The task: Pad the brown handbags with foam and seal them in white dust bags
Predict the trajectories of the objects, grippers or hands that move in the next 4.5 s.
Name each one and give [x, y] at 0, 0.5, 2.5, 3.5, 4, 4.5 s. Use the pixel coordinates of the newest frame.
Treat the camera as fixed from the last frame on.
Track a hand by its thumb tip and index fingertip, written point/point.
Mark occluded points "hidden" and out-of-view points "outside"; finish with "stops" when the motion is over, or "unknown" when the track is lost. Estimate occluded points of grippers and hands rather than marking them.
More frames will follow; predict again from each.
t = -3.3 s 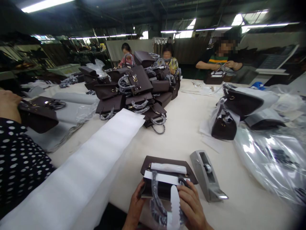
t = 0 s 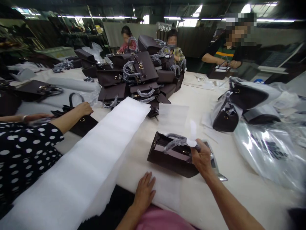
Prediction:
brown handbag with wrapped handles: [173, 155] [170, 157] [175, 158] [176, 162] [180, 163] [179, 162]
white foam sheet: [168, 179] [171, 141] [167, 134] [178, 153] [178, 157] [178, 162]
left hand: [152, 192]/[155, 178] [153, 191]/[155, 178] [169, 159]/[171, 151] [173, 151]/[174, 145] [173, 149]/[172, 152] [173, 148]/[174, 151]
right hand: [192, 144]/[192, 148] [188, 155]/[185, 154] [186, 125]/[182, 124] [191, 179]/[190, 170] [182, 180]/[173, 175] [177, 182]/[184, 164]

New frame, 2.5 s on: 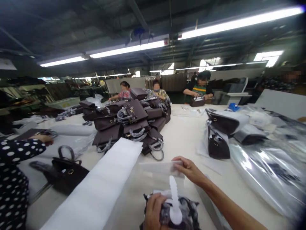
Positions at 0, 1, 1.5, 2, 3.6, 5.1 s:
brown handbag with wrapped handles: [172, 214] [172, 221] [176, 222] [177, 219] [182, 215] [182, 215]
white foam sheet: [160, 179] [173, 205] [175, 211] [177, 218] [177, 228] outside
left hand: [165, 217]/[166, 202] [167, 203]/[167, 195] [166, 201]/[167, 205] [166, 199]/[168, 203] [166, 207]/[160, 199] [168, 213]/[163, 205]
right hand: [175, 167]/[172, 165] outside outside outside/[183, 223] unknown

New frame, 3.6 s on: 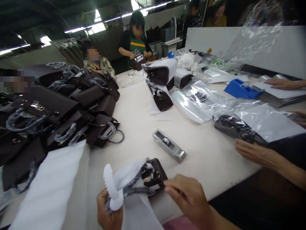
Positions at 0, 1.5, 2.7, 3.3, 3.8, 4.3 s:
brown handbag with wrapped handles: [136, 183] [134, 186] [131, 198] [123, 201] [130, 197] [136, 192]
white foam sheet: [133, 198] [135, 202] [128, 222] [131, 211] [132, 216] [136, 211]
left hand: [116, 194]/[109, 191] [118, 199]/[112, 195] [120, 203]/[115, 192] outside/[101, 198] [118, 205]/[100, 192] [117, 206]/[118, 190]

